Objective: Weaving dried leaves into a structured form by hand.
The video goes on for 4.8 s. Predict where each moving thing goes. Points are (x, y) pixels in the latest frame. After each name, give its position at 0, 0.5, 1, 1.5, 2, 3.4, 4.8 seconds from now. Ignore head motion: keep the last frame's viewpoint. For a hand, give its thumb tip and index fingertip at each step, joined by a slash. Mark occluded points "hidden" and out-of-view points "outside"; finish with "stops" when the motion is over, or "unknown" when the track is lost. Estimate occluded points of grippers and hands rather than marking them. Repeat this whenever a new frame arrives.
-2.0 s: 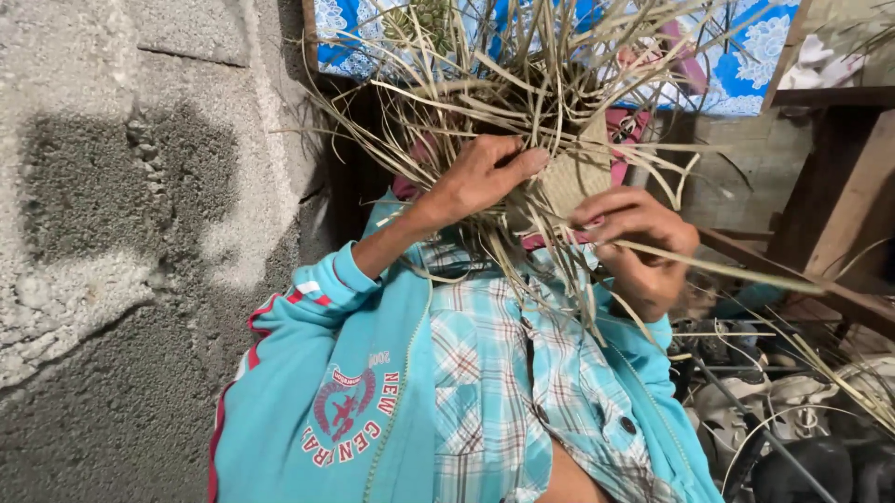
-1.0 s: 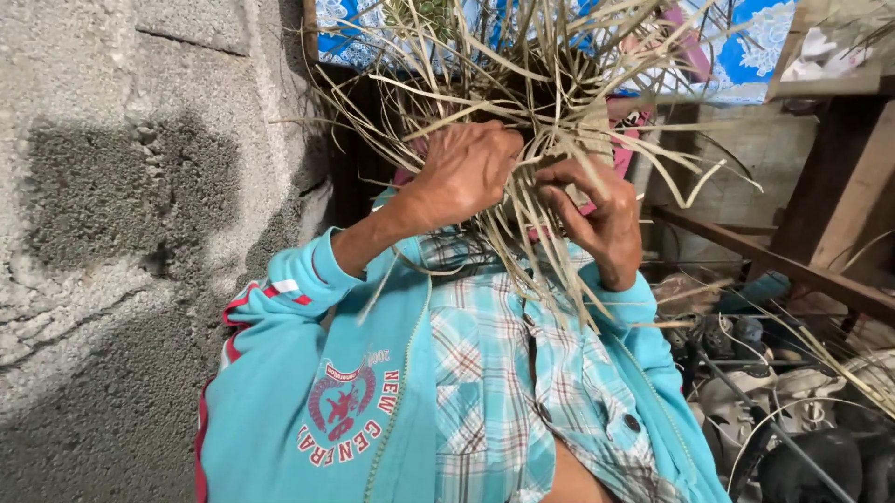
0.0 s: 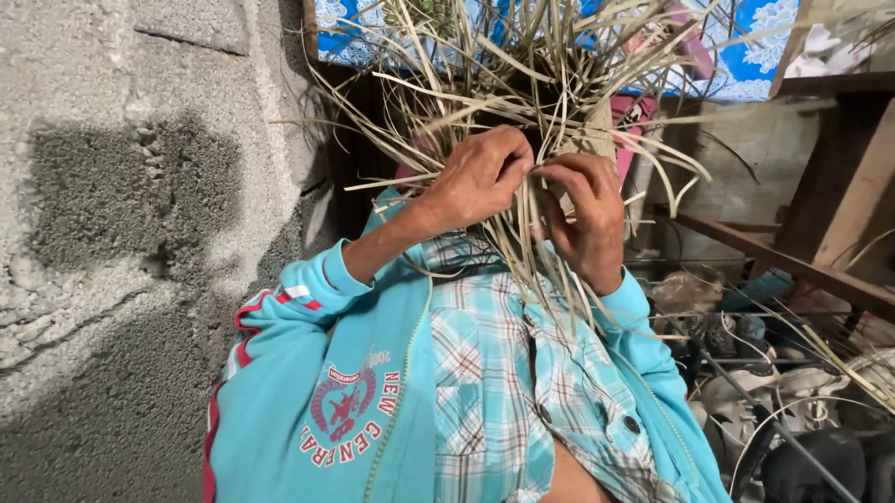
left hand: (525, 157)/(523, 166) (527, 163)/(529, 166) (537, 172)/(533, 177) (531, 162)/(536, 171) (540, 149)/(525, 176) (548, 156)/(543, 160) (559, 162)/(550, 160)
right hand: (539, 185)/(537, 169) (544, 169)/(542, 165) (564, 150)/(559, 150) (553, 156)/(550, 151) (550, 181)/(549, 176) (576, 187)/(564, 166) (573, 163)/(571, 151)

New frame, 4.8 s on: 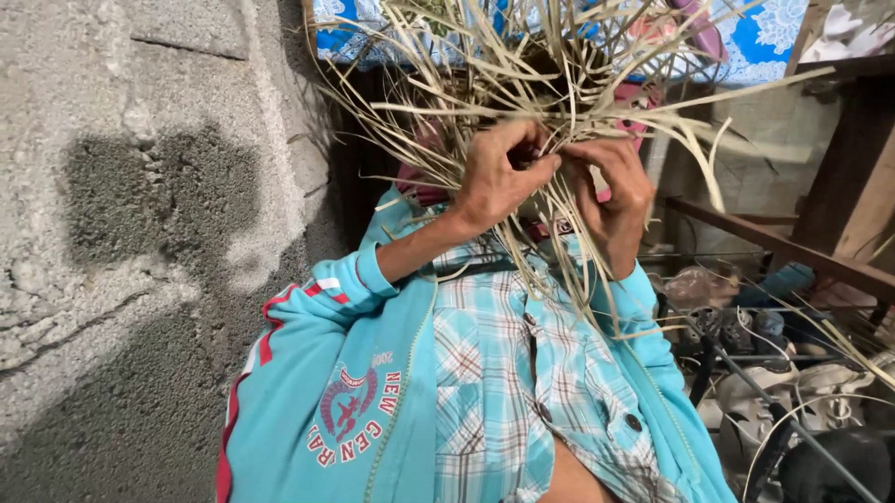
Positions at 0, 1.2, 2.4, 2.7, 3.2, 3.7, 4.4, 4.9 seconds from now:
left hand: (556, 157)/(547, 155) (569, 164)/(540, 164) (522, 152)/(521, 158) (520, 166)/(527, 164) (522, 172)/(536, 162) (536, 176)/(538, 162) (545, 172)/(549, 168) (541, 162)/(545, 166)
right hand: (570, 158)/(567, 146) (552, 245)/(549, 223) (543, 184)/(548, 161) (542, 192)/(543, 167) (541, 202)/(546, 174) (550, 202)/(554, 187) (566, 197)/(565, 173) (555, 183)/(549, 175)

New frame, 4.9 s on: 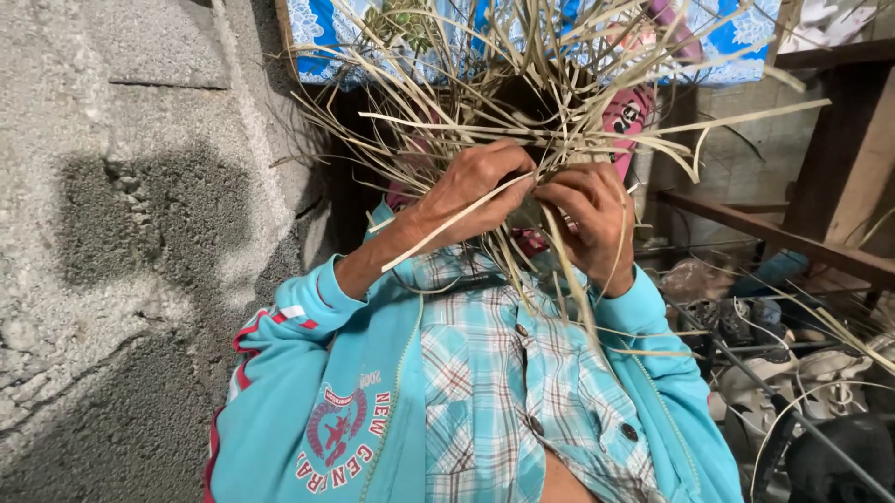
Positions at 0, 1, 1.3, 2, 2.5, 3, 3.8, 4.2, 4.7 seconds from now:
left hand: (527, 172)/(532, 176) (528, 175)/(521, 188) (527, 164)/(517, 176) (530, 183)/(532, 180) (527, 163)/(525, 178) (533, 166)/(532, 179) (541, 173)/(536, 180) (541, 193)/(539, 187) (548, 169)/(541, 187)
right hand: (542, 193)/(536, 185) (537, 204)/(536, 195) (544, 200)/(543, 182) (554, 172)/(551, 166) (541, 170)/(541, 157) (540, 228)/(536, 221) (544, 195)/(546, 200) (581, 184)/(581, 182) (567, 199)/(562, 196)

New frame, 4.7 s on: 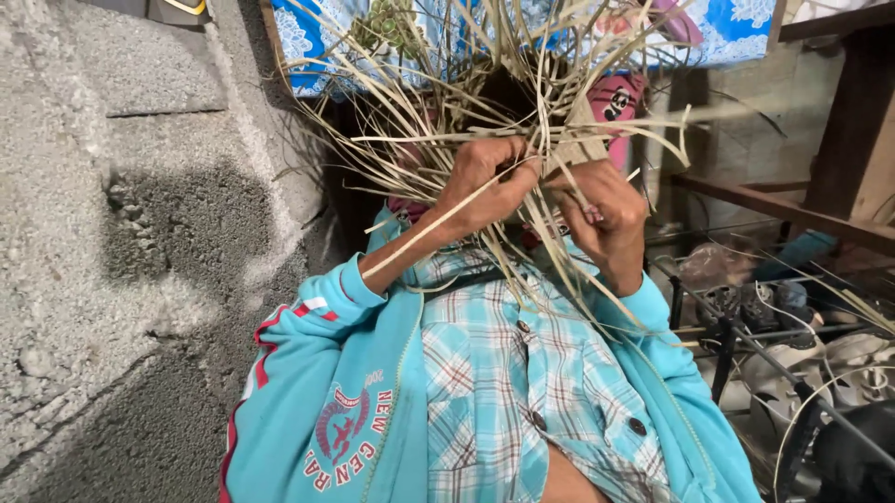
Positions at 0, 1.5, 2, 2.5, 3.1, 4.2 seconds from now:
partly woven dried-leaf basket: (531, 145) (517, 155) (511, 146) (510, 148) (513, 145) (515, 141)
left hand: (536, 161)/(530, 180) (519, 181)/(500, 181) (478, 158)/(495, 164) (507, 161)/(507, 170) (516, 166)/(511, 170) (517, 157)/(508, 170)
right hand: (557, 191)/(553, 188) (505, 243)/(502, 218) (522, 189)/(519, 176) (523, 183)/(515, 179) (527, 184)/(531, 173) (536, 171)/(545, 145)

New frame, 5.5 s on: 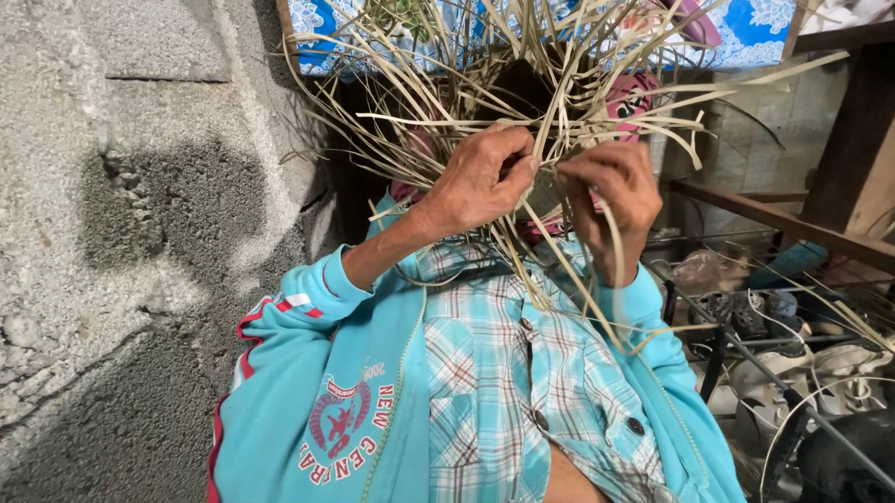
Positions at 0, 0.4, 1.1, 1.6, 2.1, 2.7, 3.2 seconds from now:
right hand: (567, 167)/(561, 166) (559, 149)/(559, 145) (562, 148)/(562, 146) (557, 156)/(558, 150) (557, 161)/(555, 151) (552, 166)/(546, 156) (597, 147)/(599, 152)

